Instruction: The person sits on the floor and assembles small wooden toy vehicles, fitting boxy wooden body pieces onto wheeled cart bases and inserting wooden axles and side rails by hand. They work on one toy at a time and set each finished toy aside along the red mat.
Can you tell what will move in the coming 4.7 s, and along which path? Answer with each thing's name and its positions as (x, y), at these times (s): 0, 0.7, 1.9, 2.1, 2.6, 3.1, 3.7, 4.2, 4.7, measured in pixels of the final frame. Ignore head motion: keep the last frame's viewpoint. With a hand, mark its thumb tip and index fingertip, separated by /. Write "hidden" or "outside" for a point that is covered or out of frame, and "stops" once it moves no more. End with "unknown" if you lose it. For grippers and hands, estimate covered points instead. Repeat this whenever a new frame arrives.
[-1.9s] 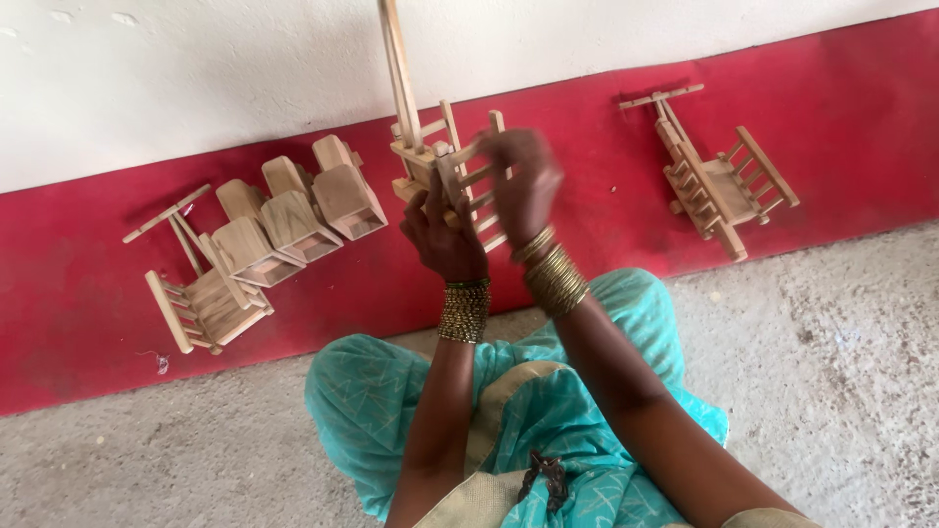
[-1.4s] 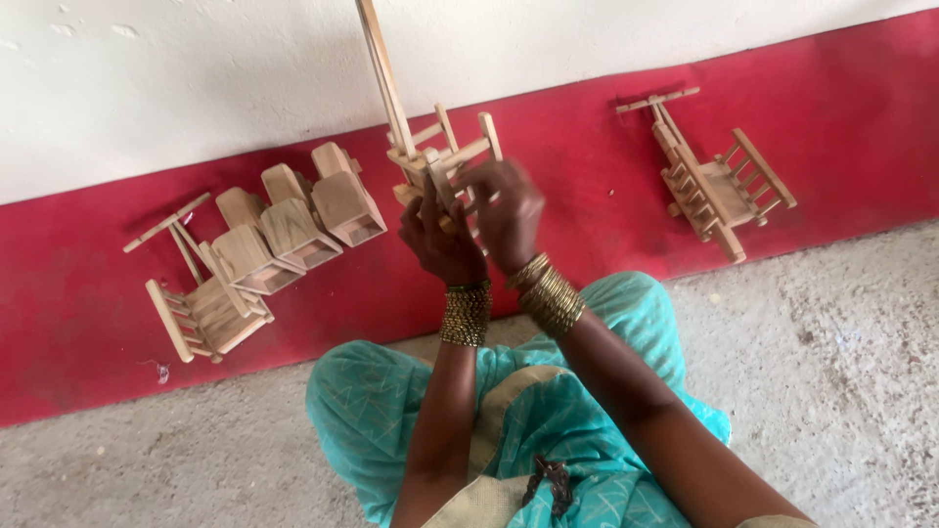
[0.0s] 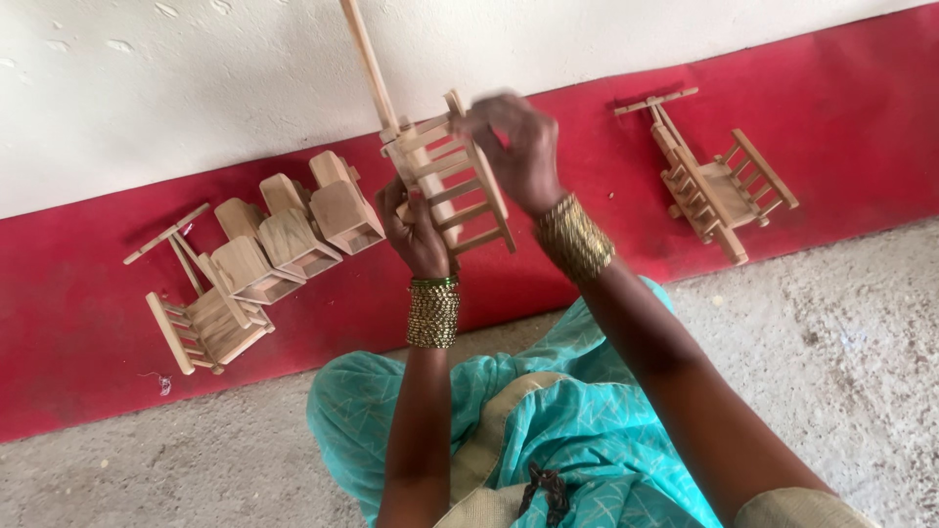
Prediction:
wooden toy cart with side rails: (430, 173) (443, 170) (459, 204) (438, 199) (430, 167) (452, 152) (447, 156) (451, 149) (468, 151)
left hand: (411, 191)/(409, 175) (398, 194)/(427, 190) (414, 231)/(435, 210) (411, 218)/(431, 198) (396, 205)/(412, 186) (397, 170)/(406, 159) (403, 179)/(419, 178) (404, 189)/(426, 175) (422, 182)/(451, 175)
right hand: (470, 125)/(465, 134) (467, 172)/(463, 180) (514, 119)/(490, 130) (496, 190)/(494, 194) (495, 150)/(491, 148) (538, 120)/(535, 120) (516, 182)/(512, 183) (513, 175)/(509, 177) (512, 186)/(506, 194)

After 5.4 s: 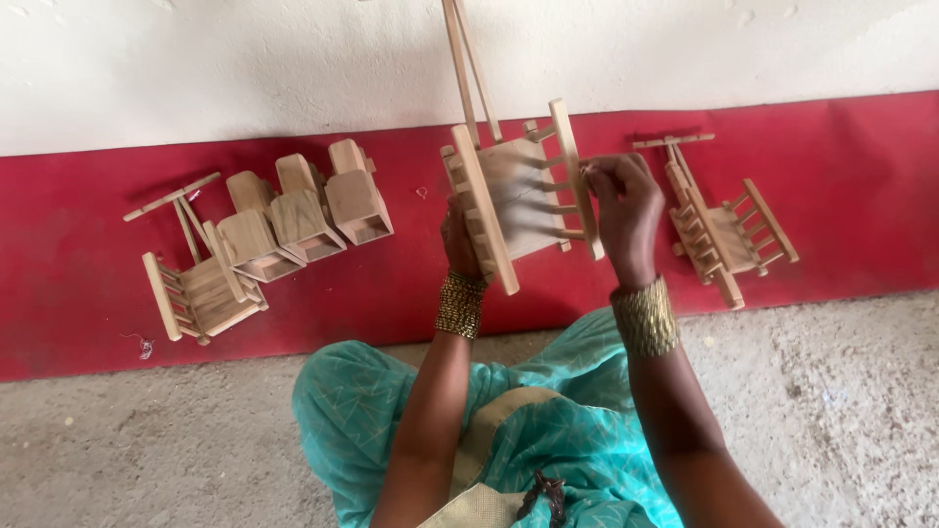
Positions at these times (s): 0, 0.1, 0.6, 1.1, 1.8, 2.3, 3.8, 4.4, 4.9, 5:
wooden toy cart with side rails: (506, 183) (511, 185) (517, 172) (507, 178) (492, 205) (491, 209) (501, 199) (495, 191) (504, 198) (498, 192)
left hand: (448, 203)/(478, 202) (447, 204)/(479, 204) (434, 181)/(464, 156) (452, 112)/(427, 104) (427, 192)/(437, 151) (431, 186)/(447, 148) (421, 172)/(451, 184) (371, 180)/(404, 189) (373, 181)/(407, 192) (363, 181)/(397, 190)
right hand: (598, 167)/(590, 167) (595, 164)/(582, 167) (566, 182)/(555, 183) (550, 220)/(537, 226) (503, 193)/(501, 189) (524, 179)/(521, 176) (528, 221)/(526, 221) (513, 216)/(509, 225) (551, 150)/(543, 161) (542, 179)/(533, 191)

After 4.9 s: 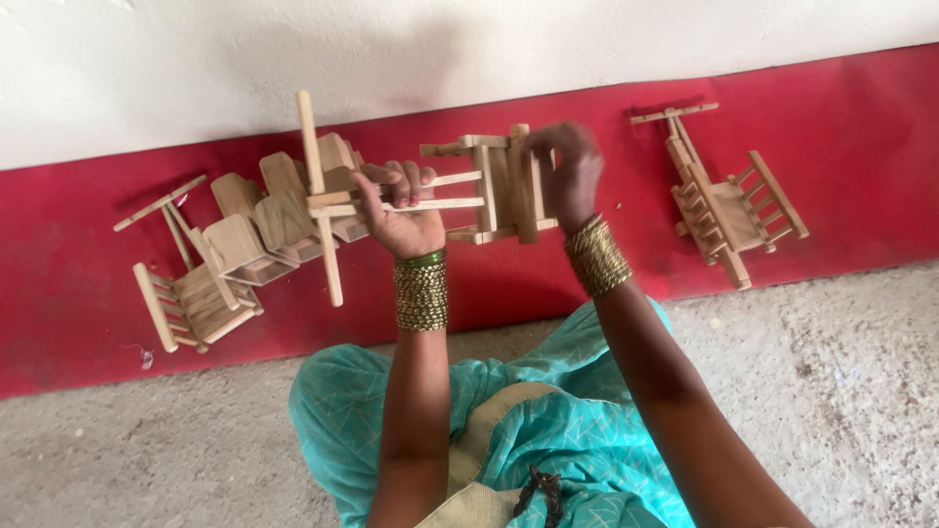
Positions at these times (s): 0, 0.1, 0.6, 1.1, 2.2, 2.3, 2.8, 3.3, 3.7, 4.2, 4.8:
wooden toy cart with side rails: (491, 188) (485, 182) (491, 190) (497, 197) (369, 200) (336, 202) (206, 270) (169, 294) (183, 313) (158, 302) (158, 302)
left hand: (353, 180)/(389, 188) (343, 179)/(379, 187) (335, 193)/(372, 204) (342, 191)/(379, 204) (422, 136)/(422, 120) (399, 126)/(389, 108) (141, 152)/(80, 150) (69, 171)/outside (134, 195)/(51, 204) (202, 195)/(170, 189) (437, 200)/(412, 176)
right hand: (542, 132)/(534, 144) (534, 164)/(525, 177) (553, 147)/(546, 156) (553, 143)/(555, 154) (574, 170)/(570, 165) (577, 183)/(573, 177) (589, 207)/(585, 201) (612, 228)/(607, 228) (605, 232)/(601, 229) (640, 215)/(633, 211) (769, 232)/(773, 231)

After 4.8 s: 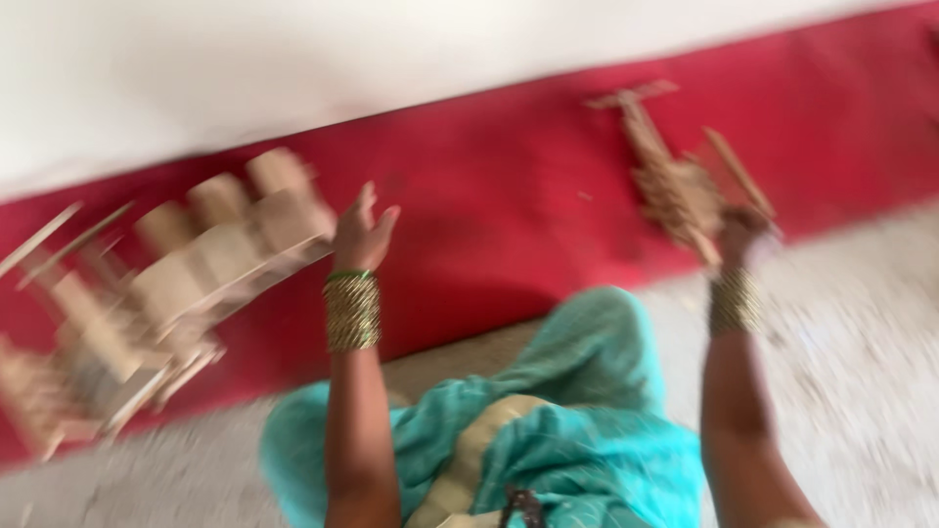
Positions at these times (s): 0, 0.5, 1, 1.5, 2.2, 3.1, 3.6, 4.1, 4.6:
wooden toy cart with side rails: (693, 191) (679, 189) (523, 211) (524, 217) (564, 208) stops
thick wooden stick: (672, 188) (672, 188) (540, 204) (528, 186) (400, 193) (447, 193) (410, 230) (397, 258) (416, 254)
left hand: (393, 207)/(364, 184) (453, 256)/(432, 232) (504, 260)/(495, 242) (514, 255)/(505, 244) (369, 156)/(352, 127) (430, 154)/(440, 147) (393, 186)/(380, 169) (346, 215)/(361, 215) (375, 210)/(378, 197)
right hand: (728, 205)/(731, 204) (664, 191)/(667, 200) (500, 216)/(504, 229) (536, 199)/(546, 184) (445, 219)/(445, 205) (475, 198)/(451, 187) (433, 222)/(425, 215) (435, 240)/(426, 241) (457, 235)/(447, 239)

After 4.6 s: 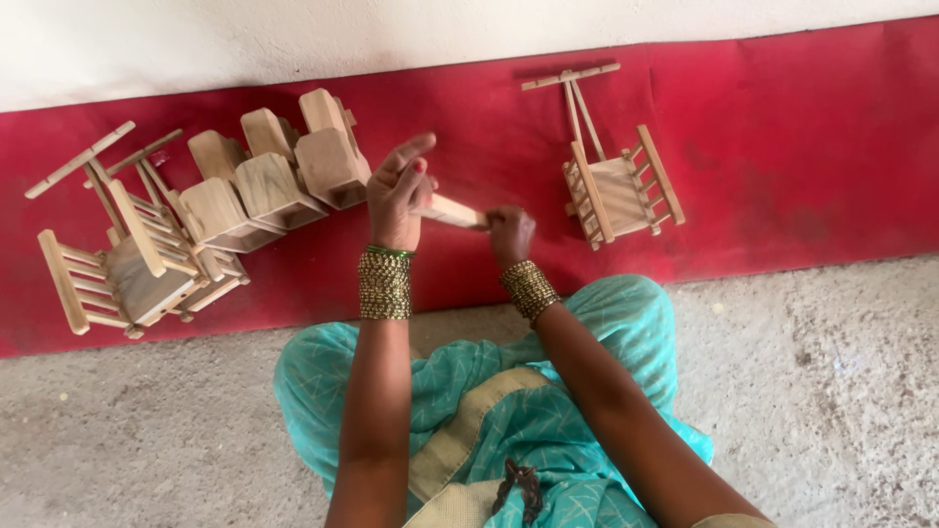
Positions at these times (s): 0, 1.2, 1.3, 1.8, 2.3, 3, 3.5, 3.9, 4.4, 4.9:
wooden toy cart with side rails: (612, 191) (612, 191) (612, 191) (612, 191) (612, 191) (612, 191) (612, 191) (612, 186) (560, 159) (463, 186)
thick wooden stick: (452, 213) (430, 210) (434, 216) (470, 204) (474, 160) (522, 162) (204, 168) (178, 188) (171, 189) (171, 189)
left hand: (418, 162)/(423, 149) (379, 170)/(404, 163) (399, 191)/(415, 182) (494, 234)/(482, 195) (493, 246)/(459, 189) (493, 259)/(468, 195) (251, 165)/(231, 152) (206, 163)/(129, 180) (393, 135)/(354, 130) (421, 133)/(427, 121)
right hand: (494, 203)/(483, 205) (463, 183)/(454, 178) (463, 189)/(454, 185) (485, 189)/(479, 188) (489, 154)/(483, 165) (596, 23)/(586, 43) (648, 149)/(642, 150) (600, 175)/(608, 193) (562, 182)/(564, 180) (492, 236)/(490, 226)

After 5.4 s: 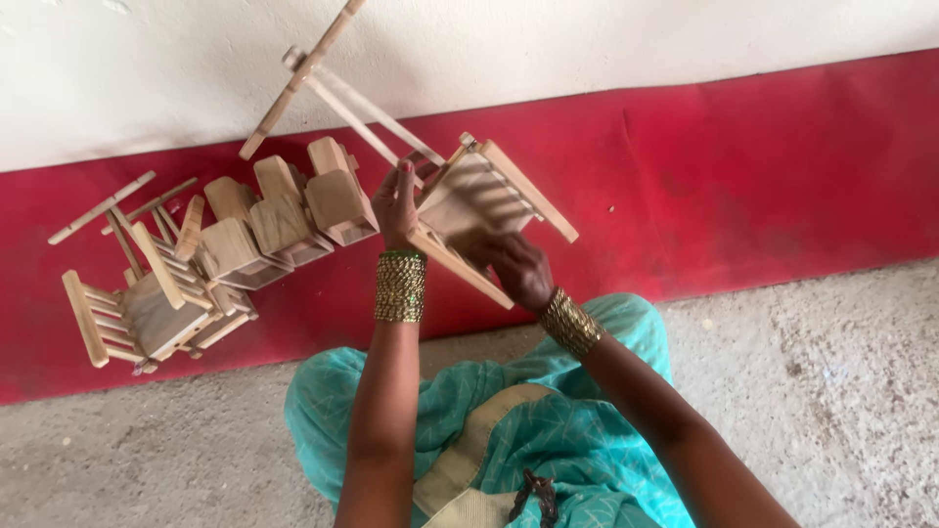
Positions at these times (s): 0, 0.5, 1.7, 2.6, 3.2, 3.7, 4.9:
wooden toy cart with side rails: (467, 205) (473, 206) (477, 208) (478, 211) (450, 196) (468, 202) (444, 209)
left hand: (408, 164)/(419, 157) (420, 166)/(430, 158) (424, 182)/(425, 165) (428, 181)/(432, 167) (377, 168)/(384, 155) (399, 169)/(405, 157) (368, 193)/(389, 196)
right hand: (484, 249)/(476, 244) (474, 242)/(471, 236) (503, 198)/(506, 182) (498, 190)/(499, 176) (545, 205)/(535, 199) (535, 180)/(529, 178) (520, 228)/(519, 228)

